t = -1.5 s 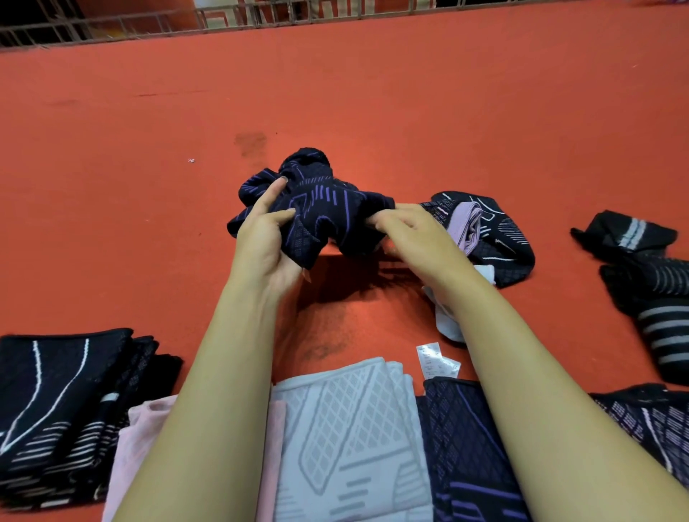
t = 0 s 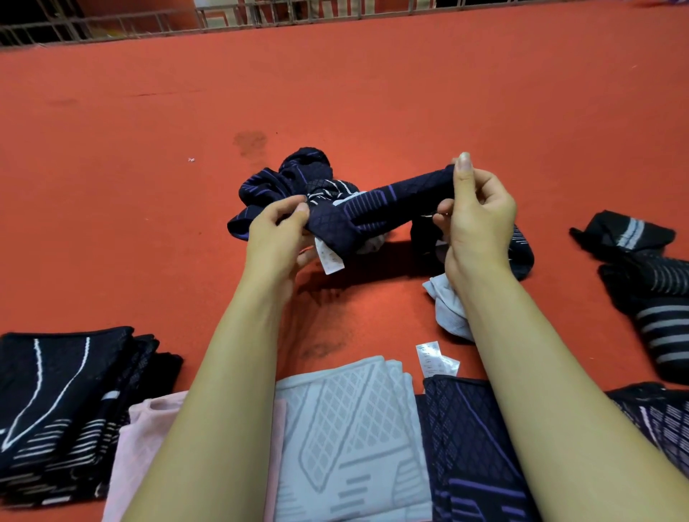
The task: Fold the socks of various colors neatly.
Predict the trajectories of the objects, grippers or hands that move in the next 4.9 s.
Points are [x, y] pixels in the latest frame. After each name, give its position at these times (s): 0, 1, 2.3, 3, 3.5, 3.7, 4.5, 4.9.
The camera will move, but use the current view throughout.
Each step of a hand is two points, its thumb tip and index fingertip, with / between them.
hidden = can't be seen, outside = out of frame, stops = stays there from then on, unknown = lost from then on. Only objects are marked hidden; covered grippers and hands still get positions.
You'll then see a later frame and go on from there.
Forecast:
navy sock with purple pattern: [377, 209] [375, 226] [385, 204] [354, 215] [356, 242] [359, 238] [352, 227] [358, 226]
left hand: [304, 209]/[311, 200] [301, 192]/[295, 179] [333, 220]/[343, 208] [318, 218]/[331, 200] [305, 243]/[314, 222] [302, 247]/[313, 223] [322, 210]/[316, 184] [336, 210]/[338, 209]
right hand: [461, 157]/[447, 174] [458, 152]/[467, 209] [421, 165]/[406, 163] [384, 232]/[372, 200] [389, 231]/[368, 218] [381, 215]/[377, 187] [368, 219]/[360, 221] [381, 199]/[377, 198]

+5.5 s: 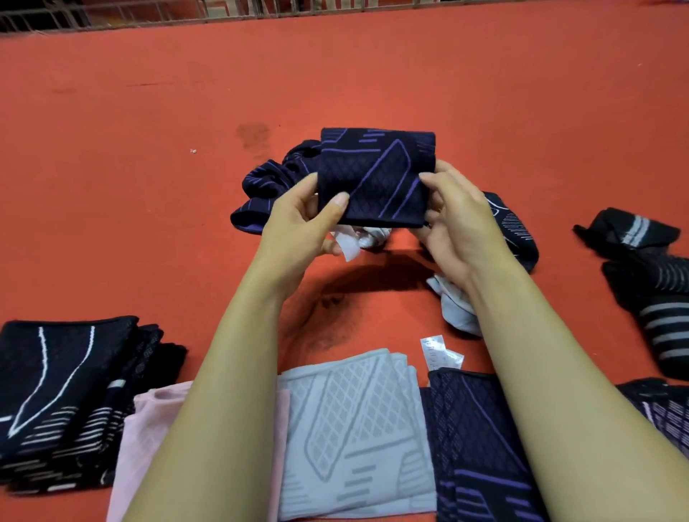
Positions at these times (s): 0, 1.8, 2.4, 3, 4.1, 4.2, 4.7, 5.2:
navy sock with purple pattern: [377, 178] [501, 418] [489, 433] [472, 438] stops
navy sock with purple pattern: [264, 192] [264, 192] [264, 192] [264, 192] [274, 192] [288, 192] [371, 164] [363, 217]
left hand: [343, 198]/[351, 183] [417, 339]/[414, 314] [421, 313]/[417, 319] [321, 236]/[330, 239] [271, 210]/[261, 221] [274, 209]/[269, 211] [361, 214]/[327, 175] [347, 202]/[344, 185]
right hand: [416, 180]/[405, 164] [531, 377]/[525, 361] [514, 388]/[520, 379] [341, 214]/[341, 228] [295, 221]/[293, 196] [305, 212]/[302, 196] [413, 151]/[401, 152] [385, 177]/[375, 183]

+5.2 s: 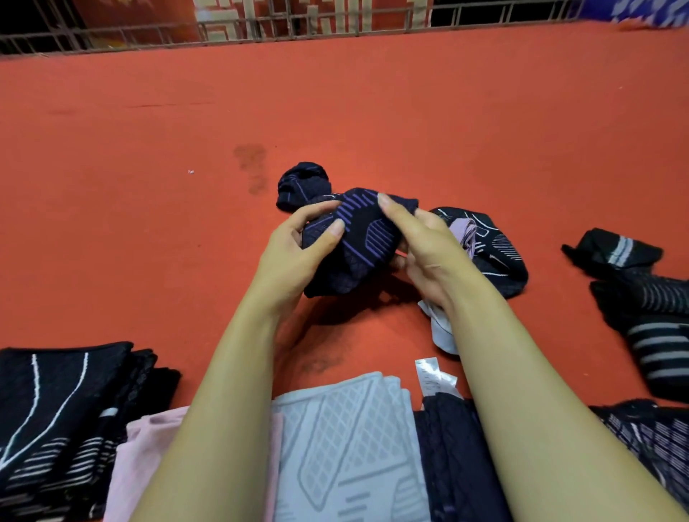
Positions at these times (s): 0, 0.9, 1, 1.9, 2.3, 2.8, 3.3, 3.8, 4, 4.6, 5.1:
navy sock with purple pattern: [357, 239] [352, 262] [359, 263] [355, 250] [345, 253] [358, 245] [364, 242] [359, 219] [363, 208] [423, 153] [465, 257]
left hand: [341, 226]/[339, 209] [333, 224]/[335, 215] [329, 220]/[338, 225] [296, 252]/[314, 246] [312, 219]/[313, 194] [311, 214]/[317, 196] [353, 253]/[356, 255] [337, 240]/[338, 234] [340, 238]/[338, 232] [374, 222]/[390, 197] [425, 336]/[442, 289]
right hand: [378, 201]/[369, 206] [373, 217]/[365, 211] [376, 211]/[369, 211] [388, 236]/[373, 230] [380, 230]/[364, 205] [382, 225]/[374, 206] [403, 214]/[390, 199] [369, 230]/[370, 223] [372, 216]/[374, 209] [469, 217]/[451, 204] [543, 327]/[518, 317]

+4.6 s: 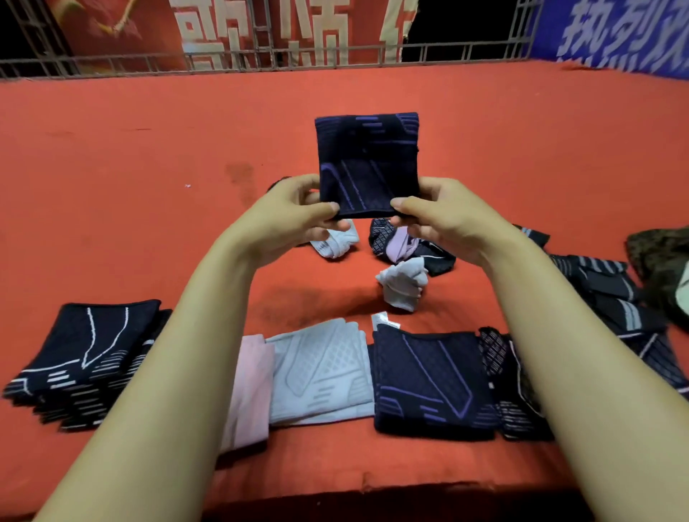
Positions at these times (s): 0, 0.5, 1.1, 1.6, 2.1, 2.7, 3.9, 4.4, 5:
navy sock with purple pattern: [368, 165] [400, 235] [427, 324] [424, 363] [421, 373] [407, 374] stops
navy sock with purple pattern: [286, 193] [286, 193] [286, 193] [286, 193] [286, 193] [286, 193] [300, 170] [300, 214] [309, 217]
left hand: [333, 207]/[345, 192] [365, 275]/[377, 248] [357, 307]/[395, 311] [366, 338]/[389, 350] [374, 302]/[389, 310] [289, 233]/[297, 227] [279, 155]/[297, 171] [279, 211]/[284, 214] [261, 203]/[271, 215]
right hand: [394, 204]/[385, 197] [439, 269]/[424, 263] [463, 313]/[445, 308] [477, 328]/[463, 346] [404, 322]/[406, 325] [337, 240]/[346, 252] [318, 187]/[316, 185] [318, 199]/[314, 202] [340, 177]/[326, 189]

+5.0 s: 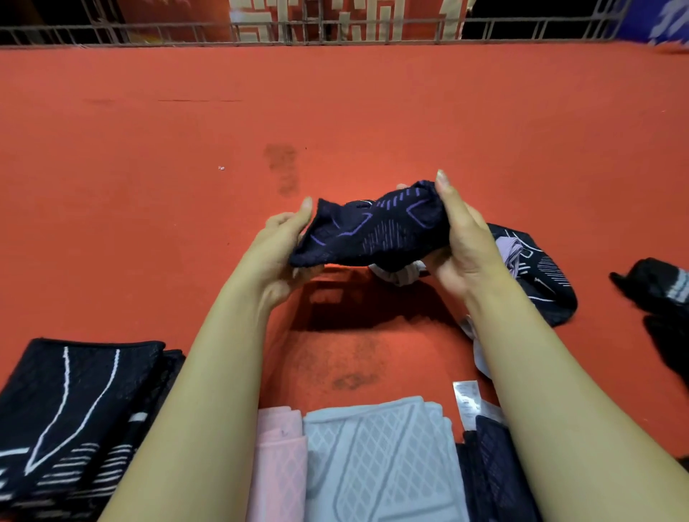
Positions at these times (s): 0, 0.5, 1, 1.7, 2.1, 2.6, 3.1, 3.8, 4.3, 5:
navy sock with purple pattern: [374, 228] [381, 230] [372, 220] [368, 234] [389, 256] [365, 253] [360, 244] [387, 242] [382, 269] [367, 262]
left hand: [311, 205]/[322, 222] [333, 236]/[339, 230] [320, 199]/[316, 185] [301, 208]/[291, 190] [373, 258]/[368, 265] [339, 201]/[355, 213] [338, 201]/[344, 209] [348, 226]/[356, 237] [356, 236]/[365, 236] [361, 225]/[356, 225]
right hand: [429, 177]/[407, 194] [396, 203]/[396, 223] [420, 188]/[414, 193] [428, 199]/[430, 192] [410, 198]/[407, 189] [399, 203]/[387, 213] [391, 229]/[388, 215] [399, 220]/[394, 209] [405, 251]/[378, 221] [383, 233]/[386, 222]

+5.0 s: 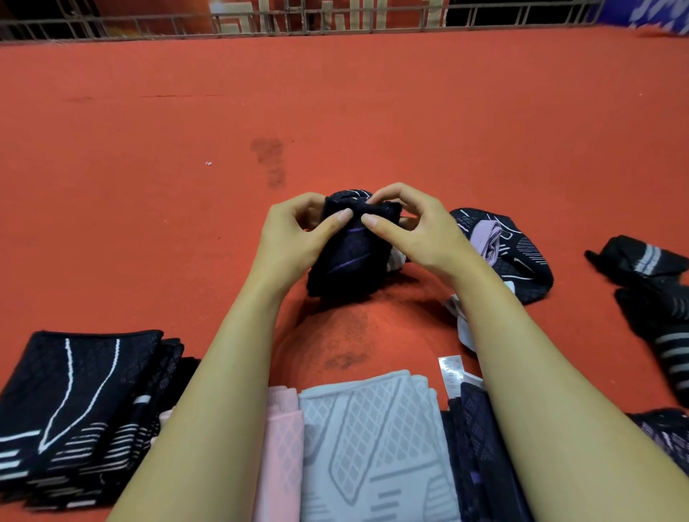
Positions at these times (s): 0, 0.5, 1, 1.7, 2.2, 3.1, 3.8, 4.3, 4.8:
navy sock with purple pattern: [352, 248] [364, 246] [347, 248] [361, 255] [526, 339] [573, 495] [564, 489] [546, 478] [546, 478]
crumpled light gray sock: [463, 324] [463, 324] [463, 324] [463, 324] [463, 324] [463, 324] [463, 324] [460, 269] [436, 282]
left hand: [346, 213]/[341, 214] [343, 207]/[335, 181] [327, 205]/[329, 203] [361, 190]/[359, 196] [469, 307]/[453, 307] [492, 387]/[473, 366] [497, 404]/[479, 418] [458, 292]/[449, 261] [458, 295]/[443, 271]
right hand: [367, 220]/[370, 209] [369, 199]/[394, 197] [363, 213]/[374, 210] [353, 219]/[382, 237] [536, 293]/[551, 325] [583, 415]/[591, 414] [534, 372]/[543, 382] [489, 276]/[487, 259] [470, 285]/[463, 276]

